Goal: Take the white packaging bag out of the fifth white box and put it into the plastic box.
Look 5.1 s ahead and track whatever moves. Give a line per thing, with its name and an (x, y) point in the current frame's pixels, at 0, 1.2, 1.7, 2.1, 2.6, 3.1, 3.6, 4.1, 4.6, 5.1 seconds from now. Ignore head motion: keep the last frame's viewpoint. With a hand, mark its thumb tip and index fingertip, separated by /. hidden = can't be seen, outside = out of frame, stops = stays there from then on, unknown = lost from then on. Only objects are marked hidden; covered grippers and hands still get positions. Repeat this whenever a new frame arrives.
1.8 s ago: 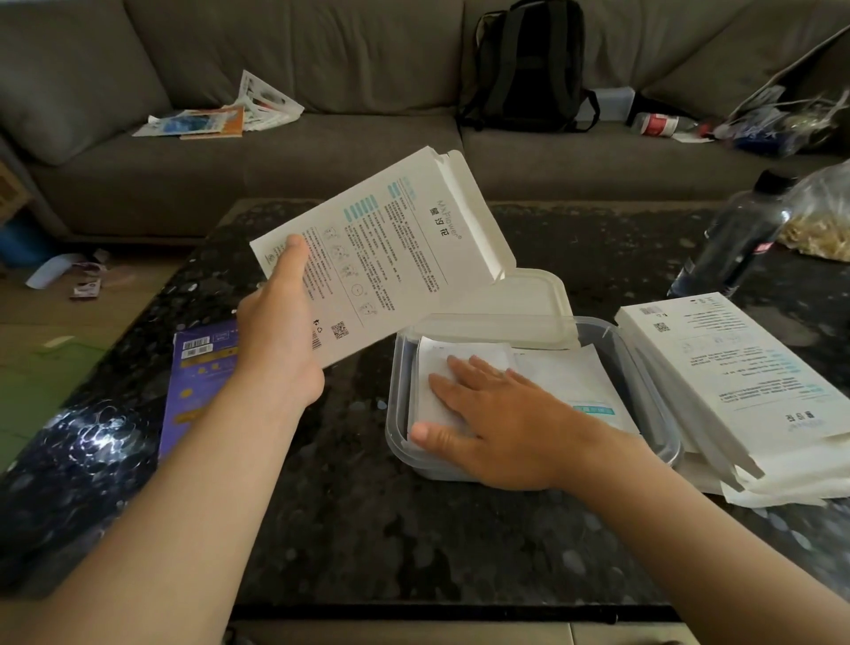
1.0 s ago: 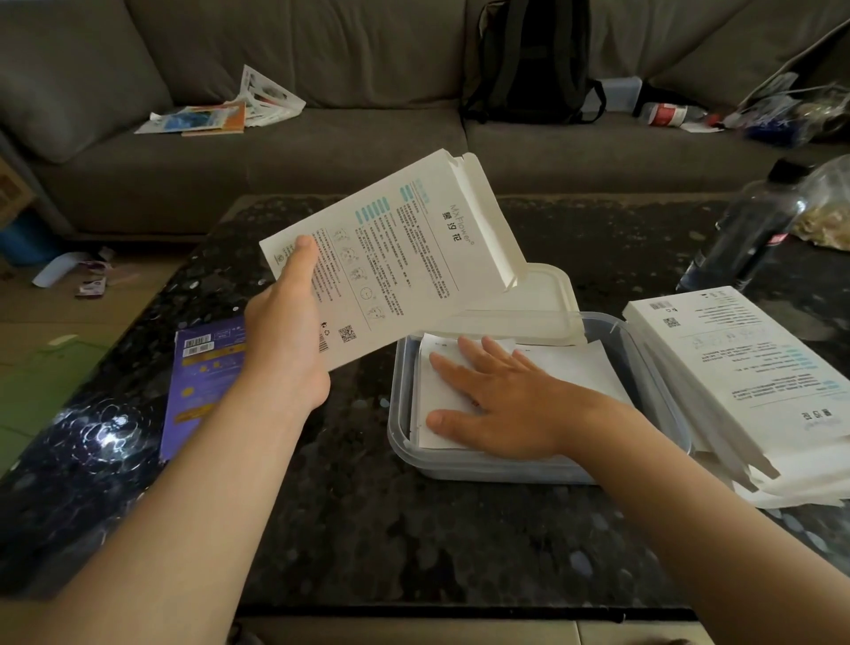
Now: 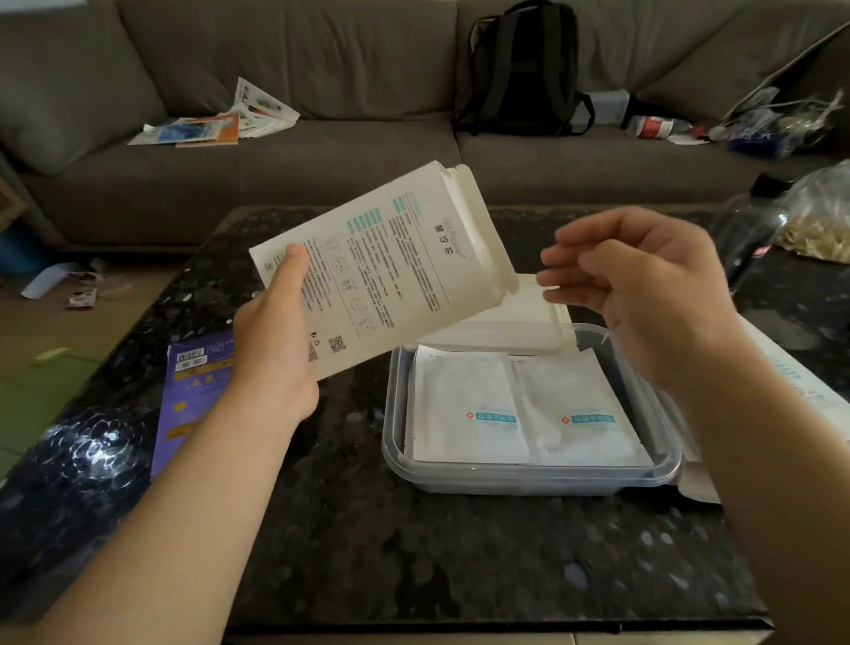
white cardboard box: (385, 267) (420, 307) (411, 305) (392, 298) (390, 293) (397, 285) (399, 284) (404, 285) stops
white packaging bag: hidden (538, 313) (559, 310) (620, 316) (575, 410) (542, 392) (537, 393) (534, 396) (535, 398) (543, 384)
left hand: (302, 243)/(333, 261) (344, 255)/(369, 274) (334, 254)/(360, 273) (327, 254)/(346, 272) (329, 256)/(346, 274) (325, 252)/(344, 273) (325, 252)/(346, 270) (330, 253)/(350, 270) stops
right hand: (589, 262)/(557, 246) (503, 312)/(530, 314) (547, 303)/(534, 278) (629, 312)/(620, 275) (592, 391)/(528, 347) (515, 438)/(508, 378) (522, 434)/(519, 383) (504, 436)/(538, 386) (497, 414)/(504, 358) (500, 401)/(520, 360)

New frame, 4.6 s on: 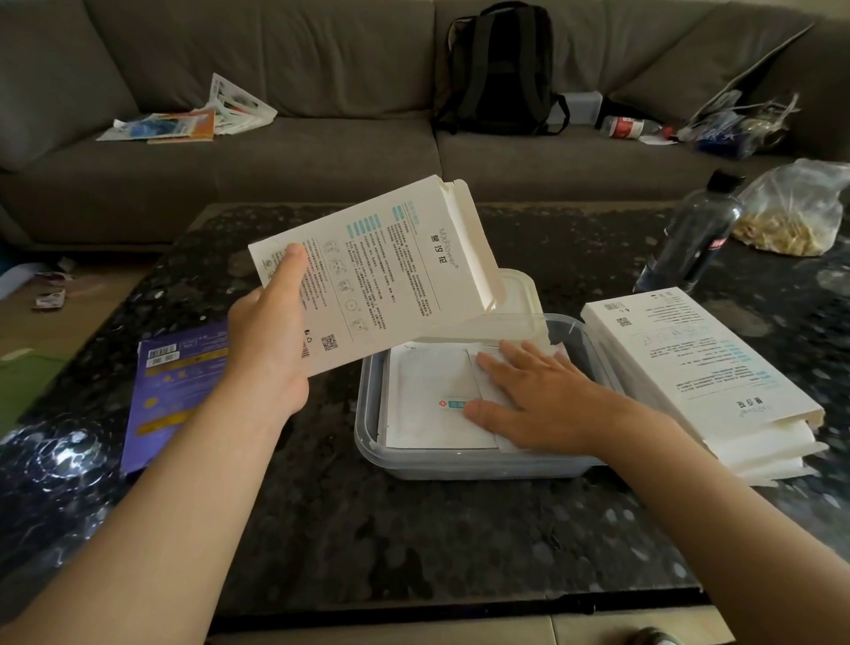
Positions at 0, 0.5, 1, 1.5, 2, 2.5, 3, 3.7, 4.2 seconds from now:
white cardboard box: (375, 274) (379, 276) (395, 281) (404, 288) (425, 301) (617, 268) (701, 337) (693, 340) (693, 340)
white packaging bag: (505, 386) (513, 373) (518, 365) (547, 401) stops
left hand: (297, 242)/(320, 261) (302, 245)/(324, 262) (316, 248)/(347, 264) (324, 242)/(359, 258) (349, 245)/(372, 267) (438, 271)/(443, 272) (622, 362)/(628, 355) (577, 402)/(559, 394) (591, 442)/(549, 375)
right hand: (467, 401)/(476, 348) (471, 390)/(492, 351) (478, 386)/(498, 351) (500, 274)/(484, 260) (475, 307)/(461, 282) (708, 269)/(707, 270) (788, 396)/(767, 374) (823, 386)/(814, 418) (666, 336)/(678, 374)

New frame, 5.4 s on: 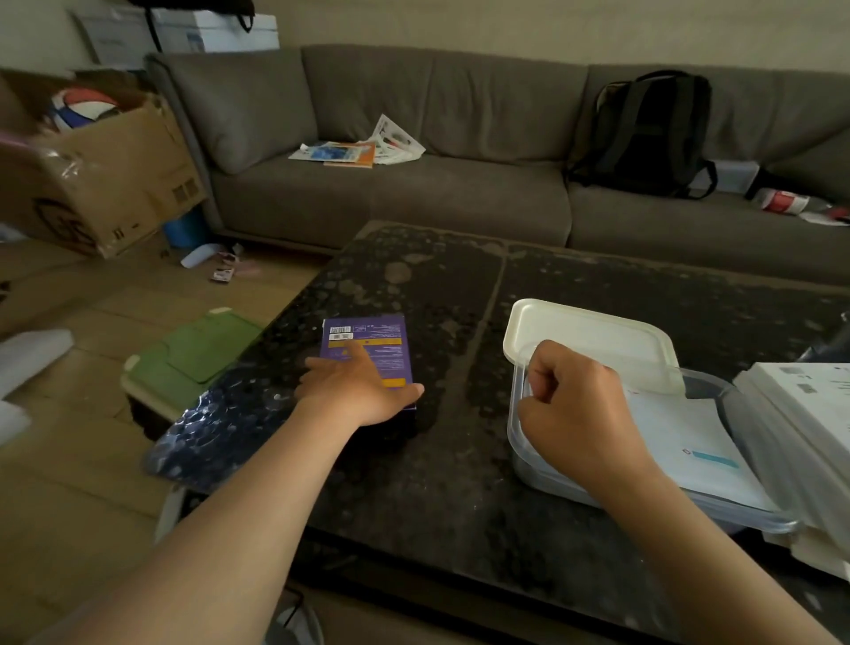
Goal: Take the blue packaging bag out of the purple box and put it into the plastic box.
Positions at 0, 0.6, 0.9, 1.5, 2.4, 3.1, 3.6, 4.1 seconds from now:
purple box: (368, 359) (421, 341) (514, 298) (612, 305) (602, 307) (582, 296) (590, 267) (584, 270)
left hand: (425, 385)/(342, 336) (460, 333)/(393, 323) (572, 312)/(495, 290) (605, 339)/(594, 306) (608, 320)/(582, 293) (595, 316)/(564, 290) (614, 336)/(580, 285) (606, 329)/(575, 282)
right hand: (541, 398)/(540, 403) (527, 361)/(534, 351) (526, 357)/(552, 298) (680, 363)/(693, 309) (638, 376)/(640, 362) (662, 353)/(679, 375) (639, 359)/(625, 387) (646, 364)/(642, 391)

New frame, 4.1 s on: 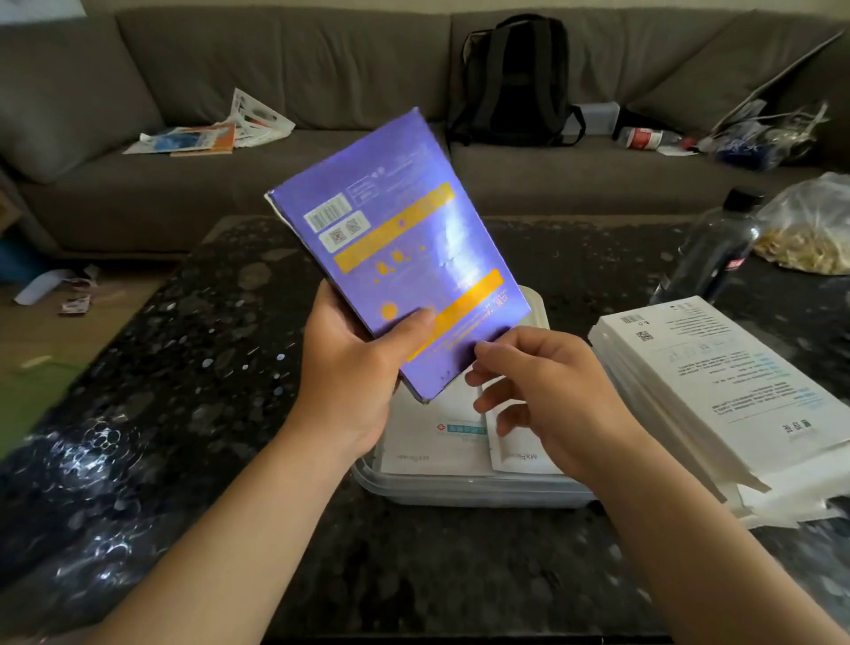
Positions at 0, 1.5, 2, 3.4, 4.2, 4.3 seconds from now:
purple box: (402, 253) (383, 279) (394, 293) (423, 314) (373, 333) (370, 333)
blue packaging bag: hidden hidden hidden (539, 316) (516, 324) (514, 324)
left hand: (427, 321)/(392, 270) (387, 298)/(385, 275) (396, 302)/(397, 279) (347, 290)/(343, 305) (319, 275)/(329, 305) (314, 275)/(326, 305)
right hand: (480, 349)/(482, 379) (459, 368)/(472, 314) (464, 346)/(462, 349) (504, 321)/(535, 325) (516, 309)/(509, 289) (519, 309)/(514, 290)

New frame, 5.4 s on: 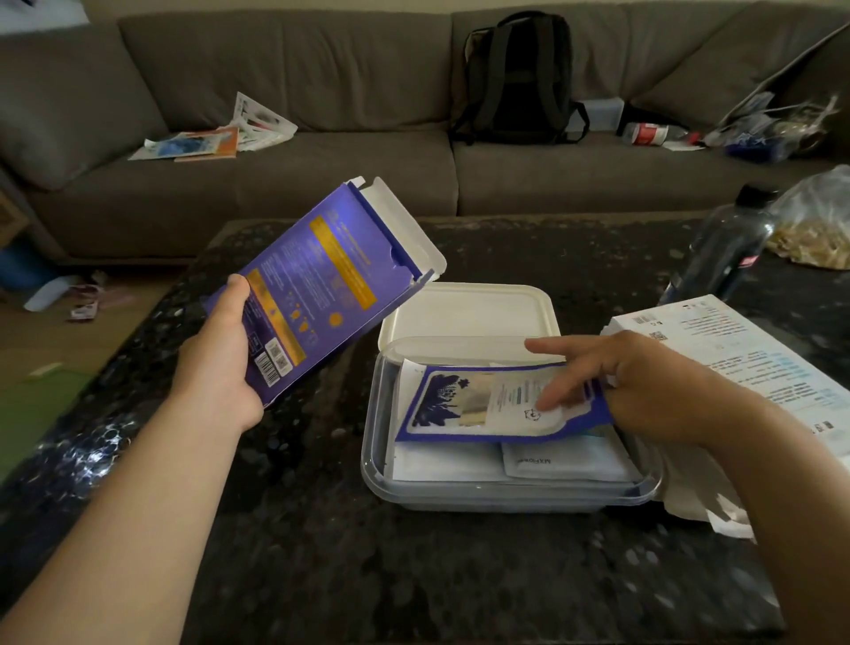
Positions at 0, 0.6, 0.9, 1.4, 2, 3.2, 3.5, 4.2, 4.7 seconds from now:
purple box: (323, 287) (366, 292) (374, 295) (379, 304) (398, 321) (381, 328) (370, 331) (320, 313) (323, 297)
blue packaging bag: (502, 403) (481, 419) (480, 421) (482, 422) (510, 425) stops
blue packaging bag: hidden hidden hidden hidden hidden (512, 309) (516, 319) (546, 298) (517, 363)
left hand: (243, 270)/(273, 294) (289, 270)/(316, 292) (294, 269)/(320, 292) (303, 271)/(327, 295) (322, 277)/(339, 297) (315, 277)/(328, 298) (312, 274)/(323, 299) (260, 268)/(271, 298) (253, 264)/(272, 295)
right hand: (571, 411)/(535, 412) (468, 435)/(450, 378) (469, 445)/(450, 381) (466, 441)/(451, 376) (522, 312)/(514, 286) (510, 312)/(504, 309) (530, 303)/(528, 288) (608, 282)/(606, 263) (590, 353)/(570, 357)

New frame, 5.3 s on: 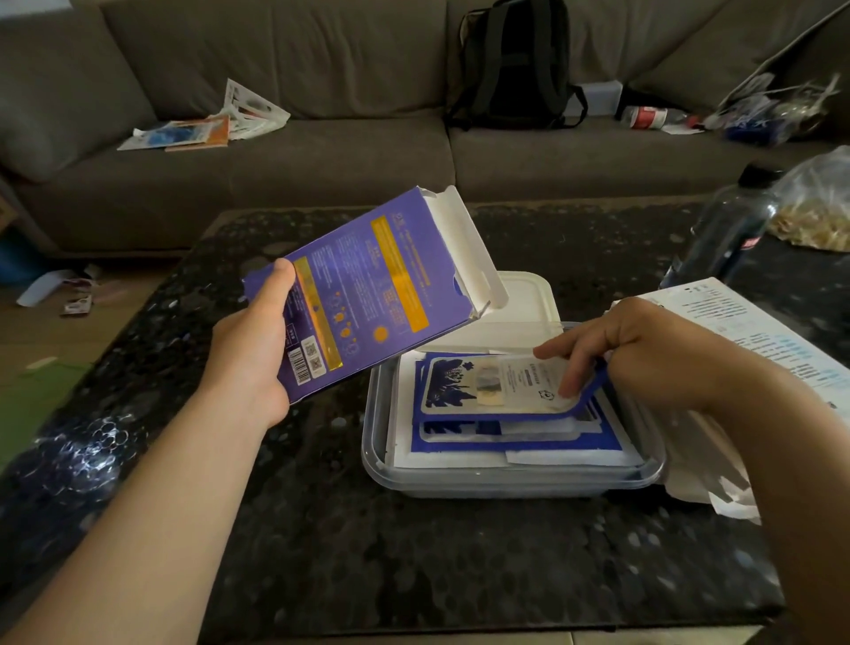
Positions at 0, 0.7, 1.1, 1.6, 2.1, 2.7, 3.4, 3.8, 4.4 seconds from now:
purple box: (365, 293) (382, 298) (386, 308) (398, 322) (400, 321) (359, 317) (305, 305) (294, 300) (338, 286)
blue packaging bag: (509, 386) (483, 399) (514, 406) stops
blue packaging bag: hidden hidden hidden hidden (515, 302) (531, 309) (530, 323) (539, 367) (502, 391)
left hand: (290, 258)/(311, 288) (307, 261)/(329, 288) (311, 261)/(328, 288) (331, 266)/(340, 285) (328, 262)/(340, 283) (294, 260)/(305, 285) (241, 260)/(245, 284) (227, 260)/(231, 289) (264, 251)/(271, 280)
right hand: (607, 368)/(562, 402) (466, 431)/(461, 365) (563, 313)/(542, 303) (523, 316)/(512, 298) (498, 317)/(508, 329) (559, 298)/(547, 279) (577, 328)/(574, 329) (578, 351)/(573, 352) (551, 357)/(517, 335)

